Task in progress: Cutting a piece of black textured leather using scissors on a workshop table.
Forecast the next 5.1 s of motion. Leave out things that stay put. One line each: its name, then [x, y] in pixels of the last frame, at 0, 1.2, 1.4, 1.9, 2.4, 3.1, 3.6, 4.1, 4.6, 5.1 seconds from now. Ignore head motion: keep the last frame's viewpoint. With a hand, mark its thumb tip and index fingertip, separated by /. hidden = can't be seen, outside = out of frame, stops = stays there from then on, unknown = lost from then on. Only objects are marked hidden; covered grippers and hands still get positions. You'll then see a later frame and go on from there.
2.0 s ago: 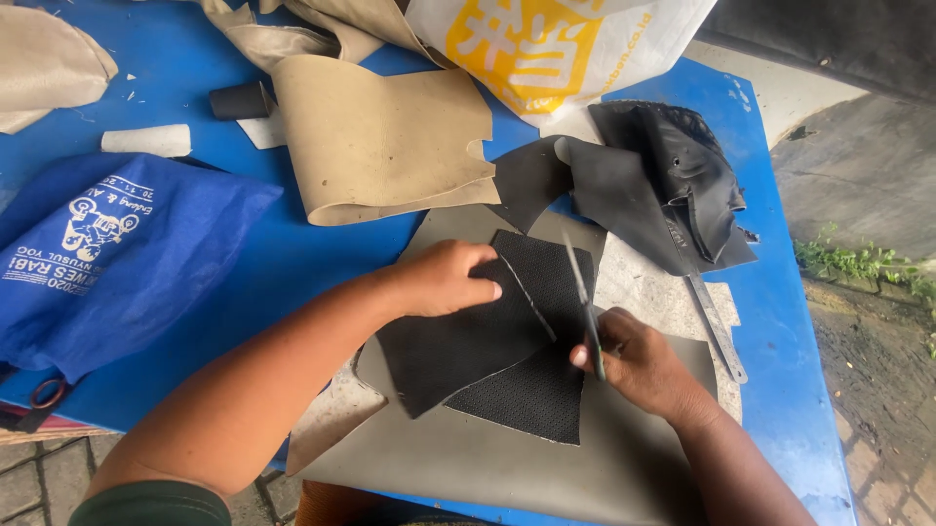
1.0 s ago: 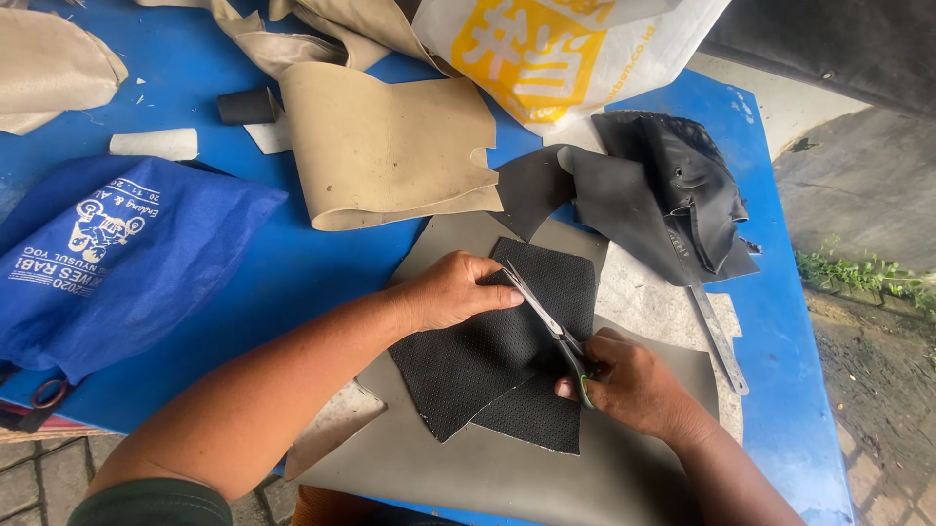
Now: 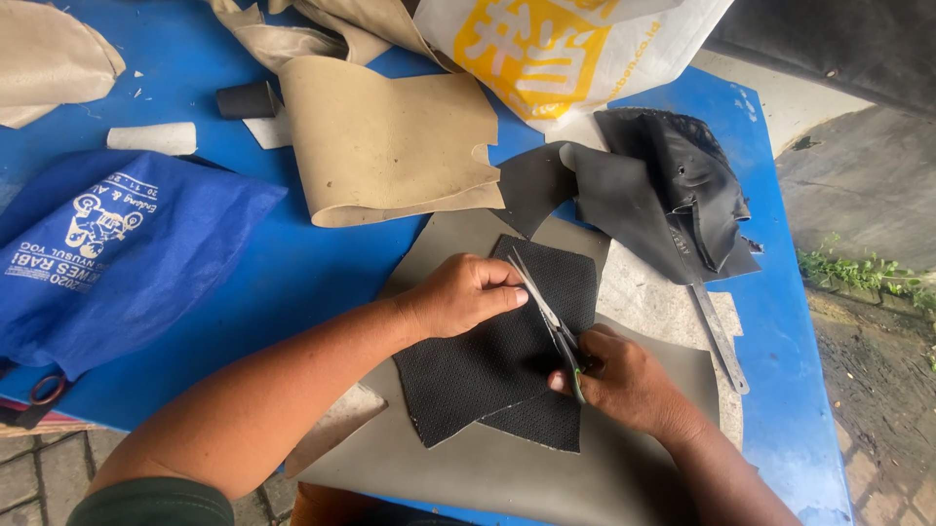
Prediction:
black textured leather piece: [468, 362] [468, 358] [469, 346] [472, 346] [472, 355] [472, 354] [471, 358] [472, 361] [489, 356] [460, 382]
scissors with black and green handles: [554, 324] [566, 328] [577, 338] [569, 334] [559, 326] [554, 324] [556, 323] [551, 323] [585, 302] [595, 302]
left hand: [524, 296]/[525, 304] [508, 323]/[501, 315] [503, 305]/[501, 298] [503, 307]/[497, 304] [507, 317]/[494, 314] [516, 286]/[526, 285] [522, 281]/[518, 295] [521, 286]/[517, 302] [506, 270]/[519, 267] [507, 334]/[493, 302]
right hand: [552, 380]/[594, 373] [564, 386]/[606, 375] [587, 397]/[618, 385] [572, 387]/[624, 377] [562, 379]/[605, 372] [552, 379]/[596, 366] [554, 379]/[585, 362] [548, 376]/[581, 369] [569, 350]/[593, 349] [576, 350]/[605, 350]

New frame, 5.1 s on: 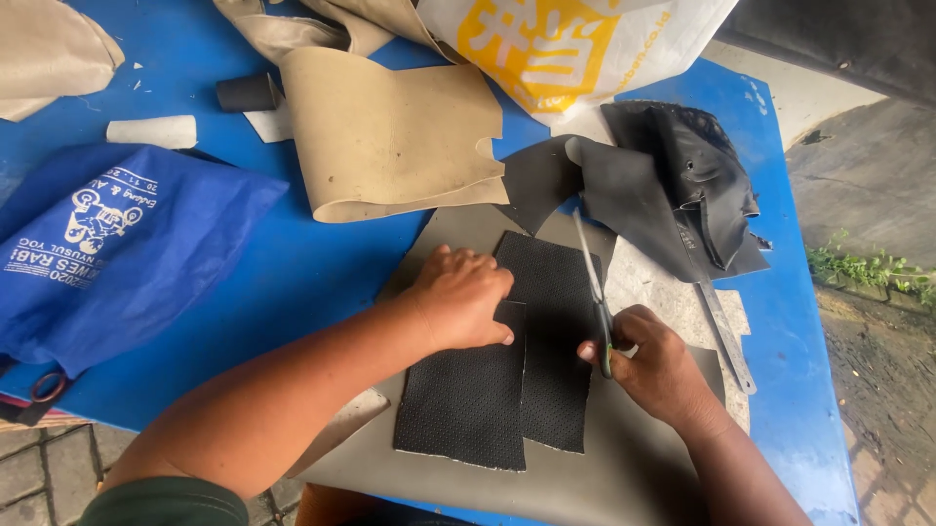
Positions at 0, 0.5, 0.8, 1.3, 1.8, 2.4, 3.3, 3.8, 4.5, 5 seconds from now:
black textured leather piece: [462, 380] [496, 340] [501, 343] [503, 347] [501, 347] [503, 358] [500, 313] [478, 332] [503, 323] [499, 324]
scissors with black and green handles: [600, 300] [581, 315] [567, 321] [563, 323] [563, 319] [561, 322] [618, 299] [622, 299] [595, 334] [596, 342]
left hand: [511, 331]/[496, 298] [499, 286]/[513, 273] [515, 291]/[525, 278] [518, 290]/[529, 285] [517, 289]/[528, 283] [522, 301]/[534, 299] [493, 259]/[495, 196] [531, 326]/[543, 294] [513, 291]/[524, 266] [511, 294]/[519, 272]
right hand: [580, 348]/[610, 348] [577, 370]/[611, 363] [568, 376]/[612, 362] [564, 377]/[607, 363] [571, 371]/[611, 362] [566, 380]/[599, 362] [605, 355]/[626, 337] [602, 353]/[629, 348] [611, 391]/[629, 388] [600, 398]/[627, 392]

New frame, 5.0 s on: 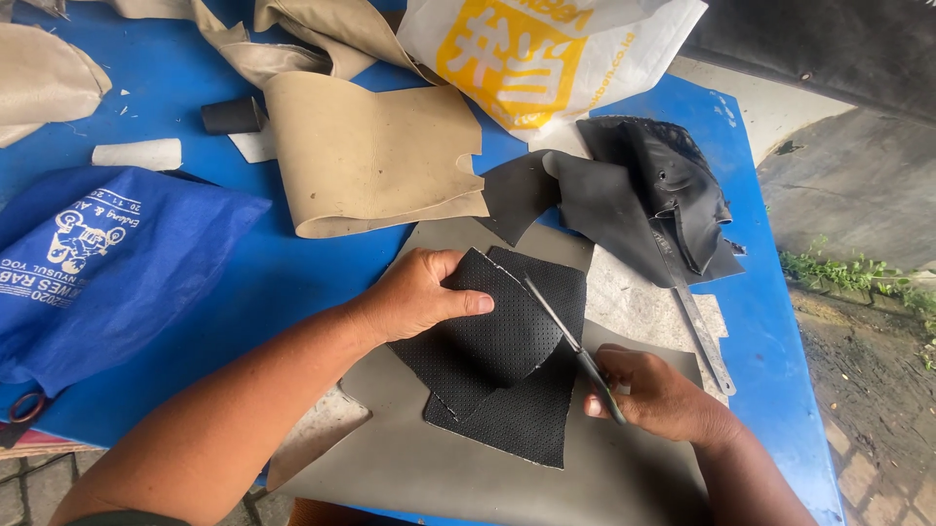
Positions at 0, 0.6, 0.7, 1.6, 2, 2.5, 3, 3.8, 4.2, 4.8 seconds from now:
black textured leather piece: [480, 333] [485, 345] [486, 344] [492, 361] [491, 364] [490, 364] [493, 367] [488, 372] stops
scissors with black and green handles: [578, 349] [569, 358] [568, 356] [564, 356] [556, 355] [553, 352] [551, 358] [543, 353] [549, 353] [539, 351]
left hand: [490, 303]/[497, 281] [499, 312]/[497, 308] [499, 309]/[498, 306] [507, 328]/[502, 323] [509, 322]/[516, 318] [508, 323]/[516, 315] [509, 328]/[514, 324] [511, 330]/[512, 331] [511, 327]/[486, 340] [510, 331]/[514, 337]
right hand: [583, 404]/[609, 398] [565, 409]/[603, 403] [567, 407]/[604, 400] [564, 406]/[604, 400] [559, 411]/[594, 404] [558, 415]/[596, 400] [556, 414]/[600, 400] [564, 405]/[589, 399] [553, 404]/[584, 402] [548, 401]/[595, 396]

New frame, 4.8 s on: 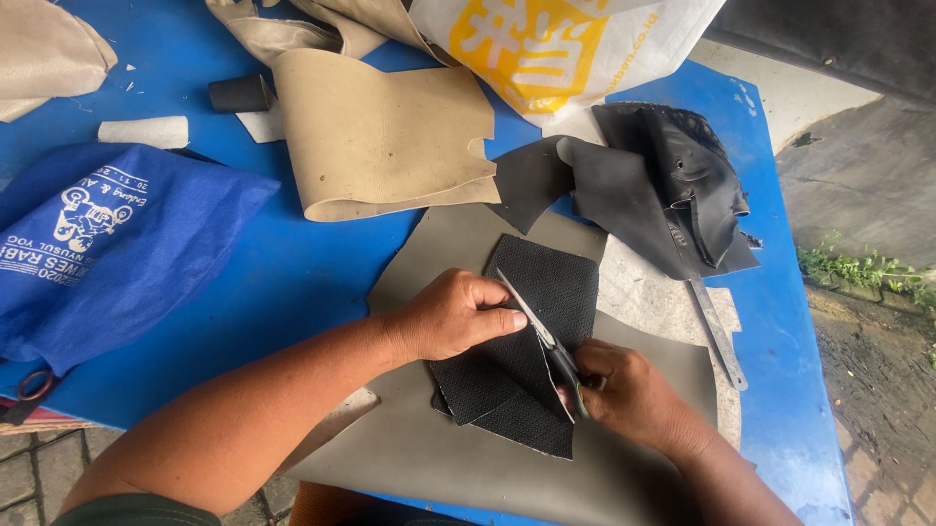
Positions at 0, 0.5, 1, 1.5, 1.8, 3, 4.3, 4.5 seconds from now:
black textured leather piece: [496, 362] [500, 321] [505, 302] [487, 251] [482, 247] [506, 275] [516, 309] [517, 304]
scissors with black and green handles: [548, 340] [613, 298] [618, 292] [592, 313] [580, 320] [581, 330] [592, 302] [594, 301]
left hand: [520, 320]/[524, 326] [491, 263]/[501, 228] [484, 281]/[498, 255] [476, 236]/[474, 208] [473, 232]/[468, 206] [499, 269]/[500, 236] [512, 292]/[517, 265] [508, 278]/[515, 260]
right hand: [556, 391]/[604, 388] [591, 346]/[607, 353] [591, 339]/[604, 336] [578, 366]/[605, 366] [568, 375]/[604, 376] [561, 367]/[563, 356] [572, 354]/[568, 353] [575, 356]/[582, 363]

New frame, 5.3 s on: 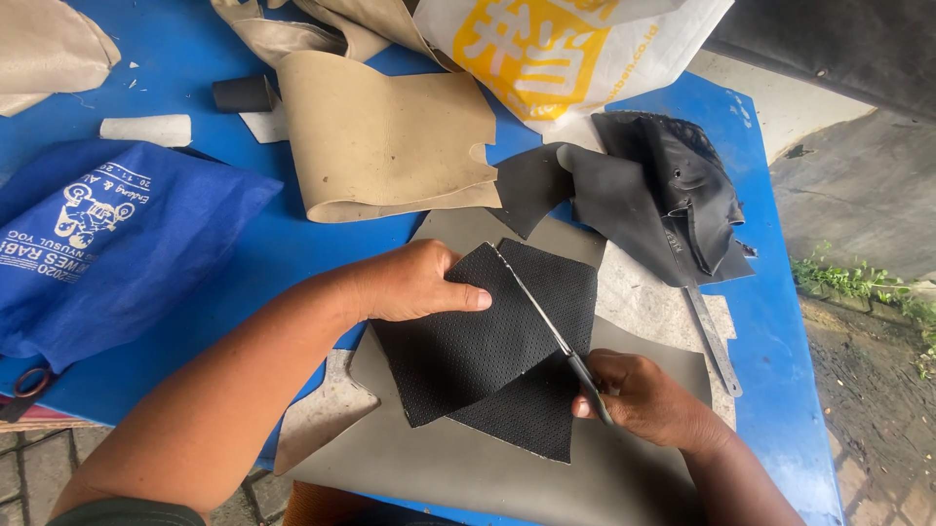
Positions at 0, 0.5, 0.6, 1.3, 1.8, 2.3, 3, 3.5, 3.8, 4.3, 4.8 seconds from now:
black textured leather piece: [465, 336] [467, 355] [467, 356] [466, 375] [468, 374] [503, 305] [483, 325] [471, 335] [491, 309] [490, 308] [493, 322]
scissors with black and green handles: [567, 352] [558, 347] [557, 346] [554, 346] [563, 340] [601, 306] [598, 307] [585, 327] [576, 329] stops
left hand: [484, 299]/[471, 310] [494, 320]/[487, 330] [494, 319]/[482, 330] [503, 344]/[485, 344] [505, 345]/[482, 346] [477, 225]/[494, 268] [494, 290]/[508, 258] [485, 295]/[478, 294] [483, 265]/[442, 266] [484, 265]/[445, 269] [495, 276]/[476, 291]
right hand: [568, 405]/[610, 399] [561, 404]/[602, 394] [559, 398]/[600, 394] [557, 398]/[598, 394] [561, 392]/[589, 390] [587, 363]/[599, 369] [582, 364]/[592, 366] [573, 381]/[585, 372] [570, 387]/[615, 383] stops

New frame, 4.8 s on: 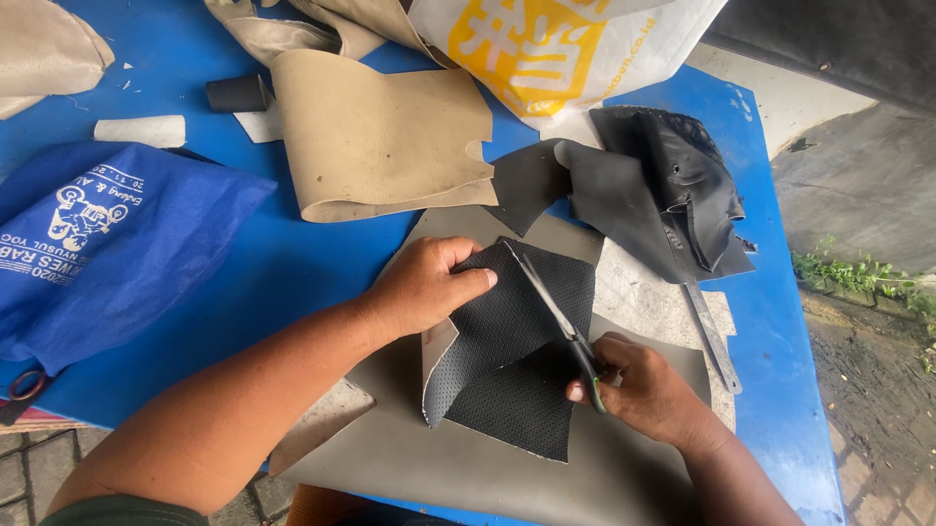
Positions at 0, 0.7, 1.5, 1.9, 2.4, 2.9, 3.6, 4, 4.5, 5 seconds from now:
black textured leather piece: [488, 321] [490, 342] [491, 348] [442, 348] [495, 345] [484, 352] [496, 352] [495, 354] stops
scissors with black and green handles: [569, 332] [563, 325] [564, 317] [596, 303] [588, 306] [574, 319] [559, 330] [555, 329] [554, 327] [560, 321]
left hand: [490, 276]/[471, 290] [501, 297]/[468, 304] [501, 298]/[510, 296] [445, 294]/[460, 280] [466, 293]/[462, 290] [460, 301]/[472, 295] [496, 296]/[506, 285] [503, 295]/[503, 297] [504, 291]/[515, 284] [507, 300]/[509, 309]
right hand: [568, 391]/[616, 383] [562, 380]/[598, 379] [561, 371]/[594, 373] [576, 354]/[591, 359] [578, 361]/[597, 355] [569, 378]/[607, 367] [560, 381]/[603, 376] [556, 380]/[597, 377] stops

